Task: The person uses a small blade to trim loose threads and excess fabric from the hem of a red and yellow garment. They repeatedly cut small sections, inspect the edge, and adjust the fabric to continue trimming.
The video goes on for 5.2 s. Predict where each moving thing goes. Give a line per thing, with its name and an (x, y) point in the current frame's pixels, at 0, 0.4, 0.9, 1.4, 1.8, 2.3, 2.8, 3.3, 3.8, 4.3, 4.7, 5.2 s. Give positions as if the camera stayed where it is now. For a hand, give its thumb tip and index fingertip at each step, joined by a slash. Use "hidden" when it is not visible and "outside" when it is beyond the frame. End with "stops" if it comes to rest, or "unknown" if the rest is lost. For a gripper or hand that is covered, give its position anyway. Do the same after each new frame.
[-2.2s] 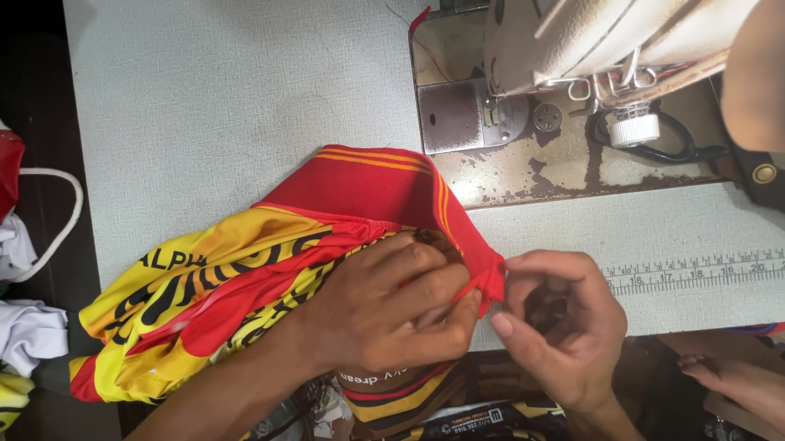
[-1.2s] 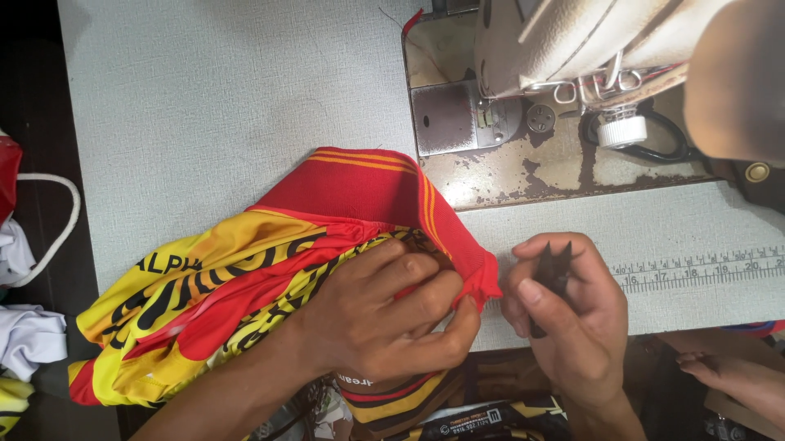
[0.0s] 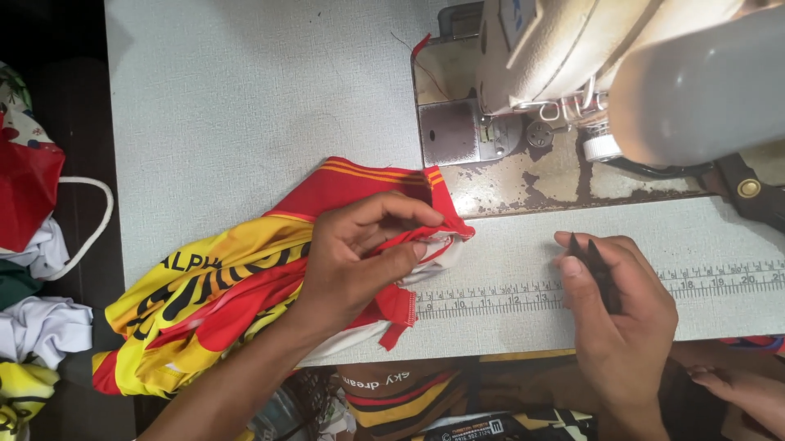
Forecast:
yellow and red printed polo shirt: (276, 276) (271, 277) (269, 278) (264, 279) (300, 312) outside (212, 418) outside (214, 312) (296, 275) (303, 267) (306, 270)
small black thread snips: (595, 269) (591, 271) (588, 271) (585, 278) (450, 288) (423, 302) (410, 307) (450, 311) (477, 314) (592, 258) (611, 255) (611, 255)
left hand: (427, 246)/(433, 221) (425, 235)/(439, 203) (419, 219)/(432, 190) (385, 193)/(393, 178) (326, 199)/(344, 181) (115, 378)/(160, 230) (220, 303)/(212, 295) outside (366, 363)/(367, 366) (424, 366)/(423, 384) (434, 420)/(403, 417) (428, 389)/(414, 400)
right hand: (573, 260)/(566, 245) (569, 260)/(561, 247) (561, 261)/(560, 242) (540, 264)/(541, 250) (402, 294)/(406, 240) (388, 295)/(385, 295) (367, 324)/(365, 298) outside (441, 336)/(449, 284) (576, 259)/(569, 227) (441, 414)/(472, 353) (407, 366)/(448, 324)

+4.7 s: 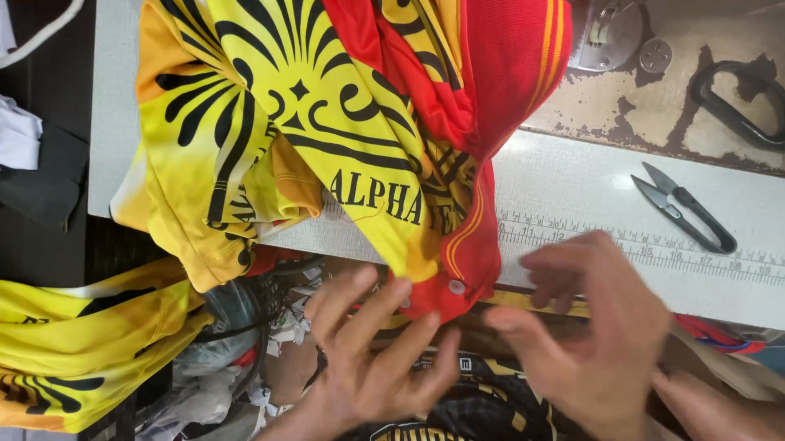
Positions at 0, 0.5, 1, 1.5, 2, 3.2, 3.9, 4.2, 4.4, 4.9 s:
yellow and red printed polo shirt: (350, 123) (344, 134) (342, 141) (354, 147) (362, 155) (373, 152) (380, 152) stops
left hand: (455, 329)/(433, 316) (451, 299)/(432, 307) (428, 312)/(429, 297) (454, 320)/(443, 303) (439, 318)/(459, 302) (454, 311)/(465, 306) (460, 316)/(474, 309) (454, 316)/(468, 302) (454, 317)/(467, 301) (457, 323)/(469, 301)
right hand: (483, 320)/(521, 269) (444, 267)/(496, 236) (501, 235)/(511, 235) (512, 262)/(543, 230) (568, 283)/(572, 233) (581, 267)/(613, 208) (588, 270)/(623, 206) (591, 267)/(619, 206) (590, 269)/(625, 206) (589, 265)/(625, 203)

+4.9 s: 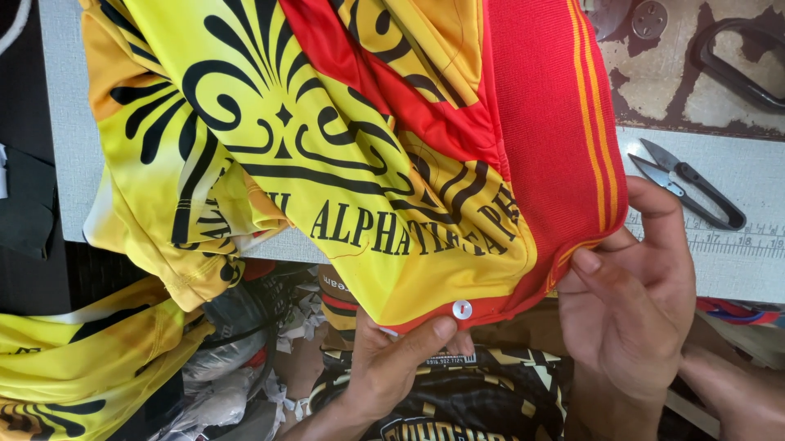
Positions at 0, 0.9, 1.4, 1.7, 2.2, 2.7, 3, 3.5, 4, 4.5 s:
yellow and red printed polo shirt: (353, 152) (364, 121) (360, 95) (361, 89) (351, 67) (333, 66) (335, 61) (332, 67) stops
small black thread snips: (688, 185) (688, 185) (688, 185) (688, 185) (688, 185) (669, 187) (695, 204) (544, 279) (538, 297) (547, 296)
left hand: (449, 324)/(461, 300) (496, 362)/(514, 330) (502, 291)/(503, 278) (499, 284)/(504, 257) (508, 272)/(507, 243) (500, 225)/(505, 214) (501, 216)/(484, 227) (514, 257)/(509, 241) (492, 273)/(483, 273) (505, 279)/(507, 262)
right hand: (582, 256)/(619, 186) (569, 213)/(644, 136) (577, 236)/(600, 158) (536, 296)/(530, 270) (543, 248)/(526, 241) (653, 190)/(682, 160) (749, 204)/(736, 184) (521, 293)/(556, 241) (509, 308)/(543, 255) (520, 304)/(558, 243)

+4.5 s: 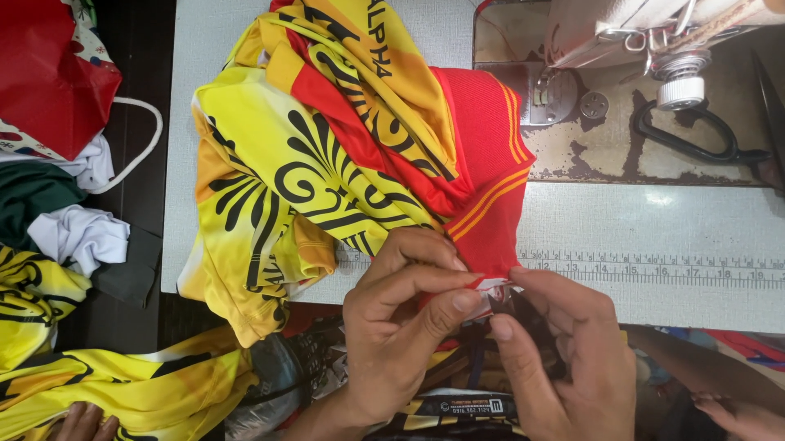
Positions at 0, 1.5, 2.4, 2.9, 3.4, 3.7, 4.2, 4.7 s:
yellow and red printed polo shirt: (356, 167) (347, 170) (343, 192) (340, 201) (341, 199) (342, 199) (343, 195) (325, 177)
small black thread snips: (525, 318) (557, 321) hidden hidden hidden hidden hidden (498, 321)
left hand: (473, 295)/(474, 284) (502, 345)/(498, 299) (401, 361)/(415, 352) (401, 364)/(410, 373) (409, 392)/(423, 378) (409, 382)/(423, 374) (411, 364)/(422, 368) (416, 305)/(414, 282)
right hand: (501, 323)/(527, 275) (507, 300)/(520, 279) (463, 320)/(464, 318) (467, 328)/(466, 332) (463, 327)/(477, 322) (463, 328)/(476, 322) (459, 321)/(477, 317) (458, 295)/(464, 274)

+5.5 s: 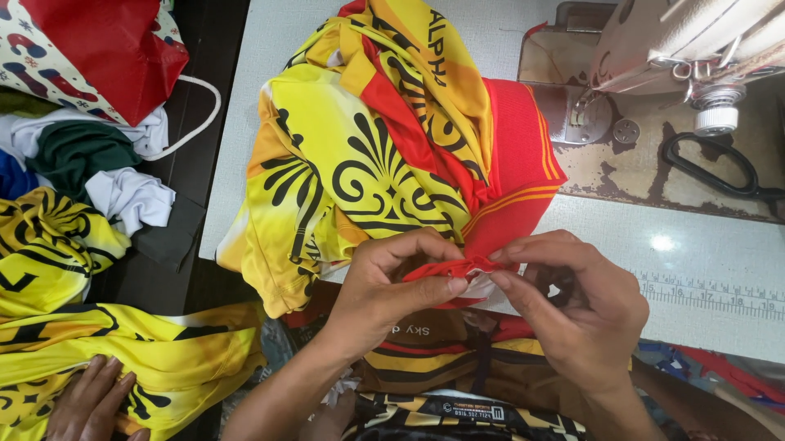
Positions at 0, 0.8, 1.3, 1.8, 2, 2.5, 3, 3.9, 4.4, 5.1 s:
yellow and red printed polo shirt: (390, 162) (388, 162) (393, 159) (398, 159) (402, 158) (391, 163) (381, 172) (341, 227) (342, 216) (335, 191)
small black thread snips: (554, 287) (568, 278) (541, 313) (576, 291) (574, 311) (571, 295) (640, 259) (649, 265) stops
left hand: (463, 283)/(461, 264) (469, 272)/(476, 268) (489, 274)/(496, 268) (506, 269)/(499, 287) (510, 264)/(498, 288) (512, 249)/(512, 271) (490, 234)/(489, 248) (427, 389)/(430, 382) (429, 389)/(435, 391) (415, 284)/(413, 276)
right hand: (492, 275)/(511, 256) (504, 269)/(525, 244) (492, 275)/(507, 265) (534, 286)/(541, 297) (535, 292)/(540, 298) (530, 269)/(538, 267) (605, 260)/(606, 258) (469, 329)/(504, 336) (494, 329)/(509, 349) (468, 318)/(474, 305)

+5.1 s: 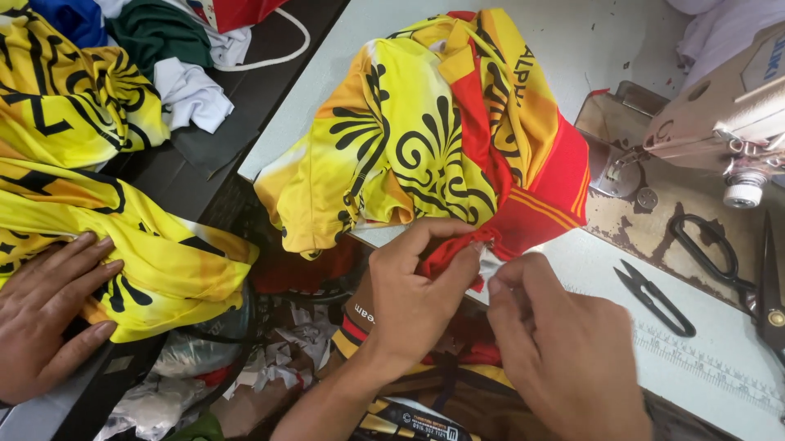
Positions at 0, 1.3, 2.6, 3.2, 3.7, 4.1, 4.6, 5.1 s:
yellow and red printed polo shirt: (429, 145) (436, 142) (449, 156) (447, 153) (451, 156) (451, 156) (451, 156) (454, 162)
left hand: (476, 245)/(474, 238) (473, 264)/(490, 269) (501, 339)/(464, 317) (476, 282)/(476, 273) (482, 287)/(467, 269) (470, 281)/(465, 283) (462, 296)/(476, 270) (445, 305)/(465, 297)
right hand: (503, 295)/(509, 286) (491, 273)/(494, 234) (484, 326)/(511, 307) (495, 292)/(513, 278) (500, 282)/(517, 253) (498, 274)/(514, 245) (494, 272)/(533, 250) (484, 272)/(518, 248)

